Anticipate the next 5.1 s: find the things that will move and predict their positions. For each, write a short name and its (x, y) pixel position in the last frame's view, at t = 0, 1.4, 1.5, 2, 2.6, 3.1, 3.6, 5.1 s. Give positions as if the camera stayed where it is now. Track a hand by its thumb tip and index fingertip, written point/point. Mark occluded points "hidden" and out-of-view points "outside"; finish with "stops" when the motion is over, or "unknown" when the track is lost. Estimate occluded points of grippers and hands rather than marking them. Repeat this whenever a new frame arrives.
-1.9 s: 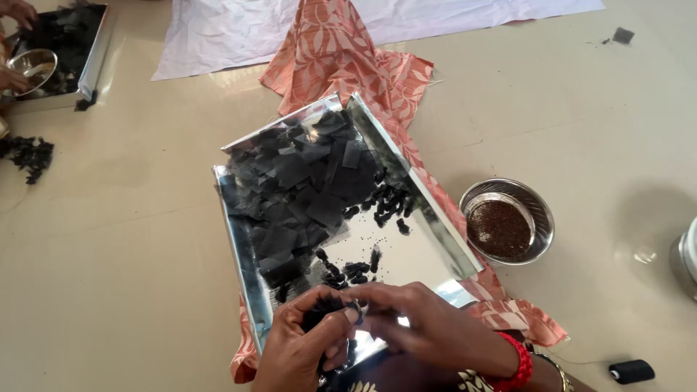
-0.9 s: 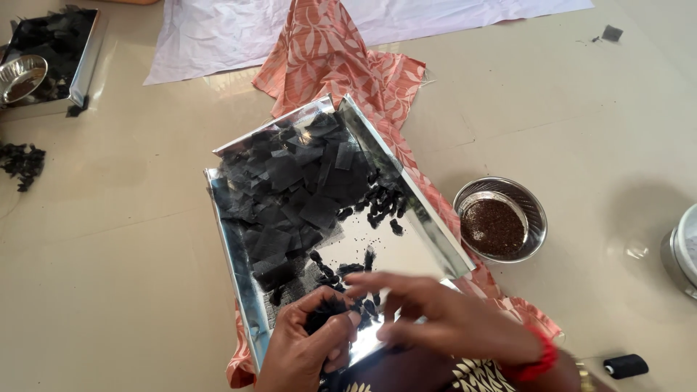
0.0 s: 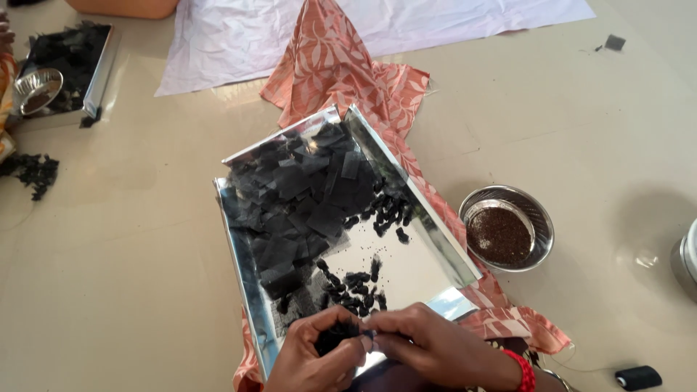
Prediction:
black fabric bud garland: (335, 338) (334, 330) (333, 329) (336, 330) (332, 326) (332, 334) (324, 329) hidden
left hand: (365, 343)/(362, 344) (360, 318)/(361, 312) (360, 318)/(361, 309) (358, 322)/(358, 319) (339, 315)/(349, 310) (350, 322)/(358, 322) (347, 317)/(348, 316) unknown
right hand: (374, 347)/(363, 337) (394, 310)/(389, 321) (392, 352)/(380, 356) (400, 320)/(394, 329) (388, 338)/(350, 321) (486, 272)/(458, 257) (393, 334)/(377, 328) (405, 280)/(387, 271)

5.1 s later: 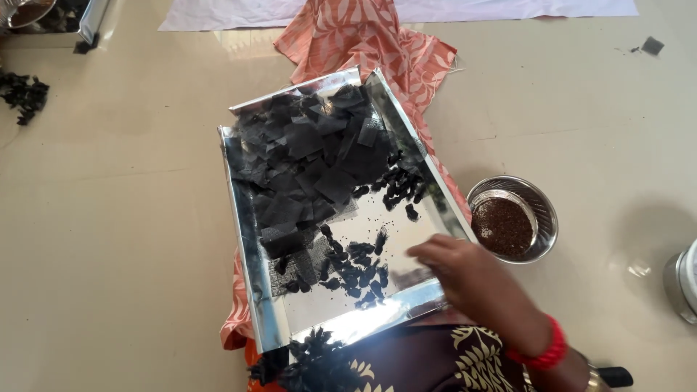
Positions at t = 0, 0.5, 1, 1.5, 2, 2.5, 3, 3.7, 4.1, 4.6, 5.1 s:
black fabric bud garland: hidden (314, 370) (314, 367) (314, 363) (332, 308) (322, 308) (320, 302) (344, 312) (347, 316) (370, 322) (346, 310)
small black fabric bud: hidden hidden (332, 264) (331, 266) (350, 272) (343, 285) hidden hidden hidden hidden hidden
right hand: (428, 268)/(410, 256) (388, 283)/(376, 273) (362, 291)/(342, 267) (348, 280)/(342, 270) (367, 282)/(365, 275) (367, 305)/(358, 284) (372, 309)/(364, 316) (388, 325)/(375, 318) (397, 318)/(393, 317) (397, 327)/(385, 317) (414, 340)/(413, 334)

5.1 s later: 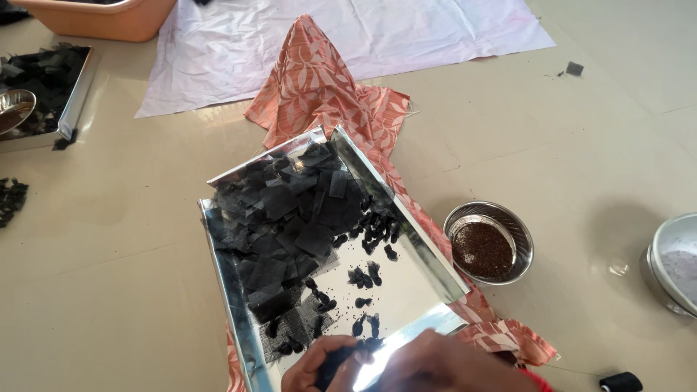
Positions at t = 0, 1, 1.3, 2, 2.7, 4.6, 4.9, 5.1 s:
black fabric bud garland: (338, 364) (335, 360) (330, 365) (343, 372) (333, 359) hidden outside outside
left hand: (359, 359)/(357, 346) (351, 351)/(360, 352) (342, 366)/(349, 361) (370, 368)/(365, 357) (351, 354)/(357, 348) unknown
right hand: (401, 385)/(400, 378) (382, 370)/(358, 341) (435, 339)/(431, 314) outside/(372, 373) (371, 386)/(349, 334) (361, 318)/(347, 316) (314, 344)/(300, 334) (315, 339)/(312, 334)

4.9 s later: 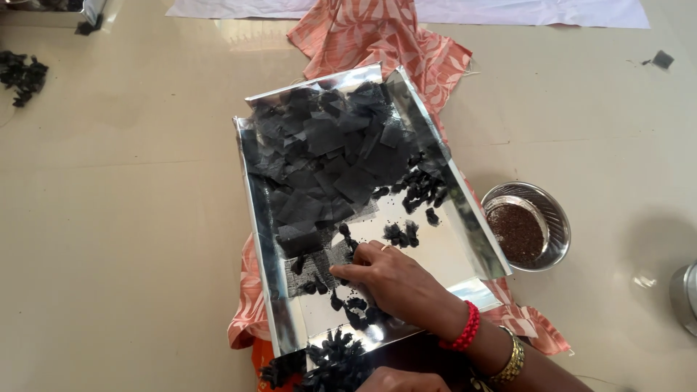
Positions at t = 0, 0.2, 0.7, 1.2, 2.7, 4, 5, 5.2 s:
black fabric bud garland: (335, 362) (337, 362) (372, 353) (371, 323) (368, 301) (360, 300) stops
small black fabric bud: (348, 277) (349, 279) (375, 265) hidden hidden hidden hidden hidden
left hand: (436, 389)/(444, 391) outside (406, 358)/(405, 354) (395, 322)/(398, 315) (390, 293)/(391, 279) (383, 298)/(384, 295) (377, 297)/(374, 290) (380, 302)/(380, 297)
right hand: (351, 284)/(337, 272) (352, 280)/(350, 274) (384, 270)/(379, 266) (434, 332)/(425, 326) (421, 313)/(406, 274) (416, 313)/(404, 291) (406, 314)/(391, 297) (419, 299)/(406, 297)

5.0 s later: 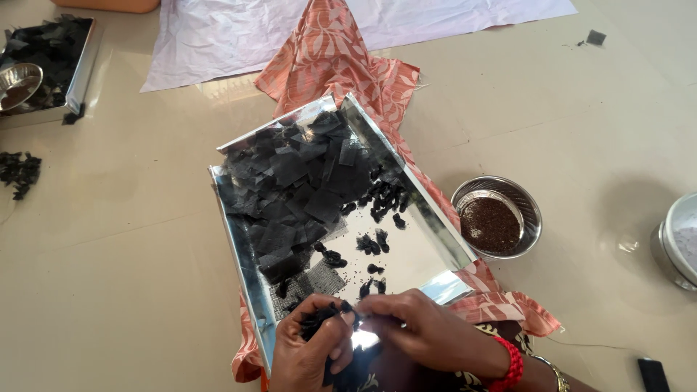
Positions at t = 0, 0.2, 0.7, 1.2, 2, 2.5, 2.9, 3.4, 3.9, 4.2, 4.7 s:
black fabric bud garland: (322, 323) (328, 323) (340, 323) (346, 326) (353, 328) (349, 326) (338, 315) (336, 325) (321, 316) (336, 323) (321, 320)
left hand: (347, 317)/(345, 312) (351, 322)/(351, 317) (357, 319)/(361, 312) (360, 316)/(364, 311) (368, 319)/(374, 310) (364, 313)/(364, 308) (345, 302)/(356, 302) (348, 312)/(358, 308) (341, 305)/(343, 302) (357, 312)/(359, 310) (333, 310)/(341, 305)
right hand: (369, 329)/(354, 315) (380, 312)/(370, 312) (383, 332)/(372, 333) (399, 290)/(383, 280) (400, 306)/(380, 299) (397, 289)/(384, 273) (388, 322)/(353, 310) (464, 267)/(456, 254) (390, 353)/(377, 353) (373, 307)/(350, 272) (439, 273)/(419, 267)

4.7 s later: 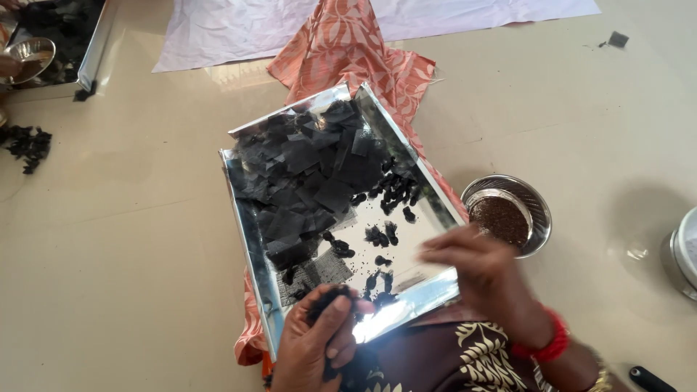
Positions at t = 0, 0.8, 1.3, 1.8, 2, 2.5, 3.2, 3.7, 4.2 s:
black fabric bud garland: (326, 308) (358, 365) (349, 351) (323, 298) (328, 295) (339, 284) (328, 299) (323, 310) (331, 310)
small black fabric bud: (345, 254) (345, 254) (340, 250) (348, 275) (354, 274) (350, 282) hidden hidden hidden
left hand: (338, 299)/(346, 294) (420, 374)/(420, 366) (394, 344)/(400, 340) (343, 283)/(348, 279) (350, 282)/(352, 278) (354, 290)/(355, 289) (347, 292)/(349, 292) (348, 301)/(346, 295) (352, 303)/(353, 300)
right hand: (445, 267)/(426, 261) (373, 259)/(367, 251) (338, 254)/(339, 248) (353, 271)/(346, 267) (363, 268)/(359, 263) (375, 267)/(370, 256) (371, 285)/(357, 258) (368, 296)/(366, 308) (386, 266)/(378, 272)

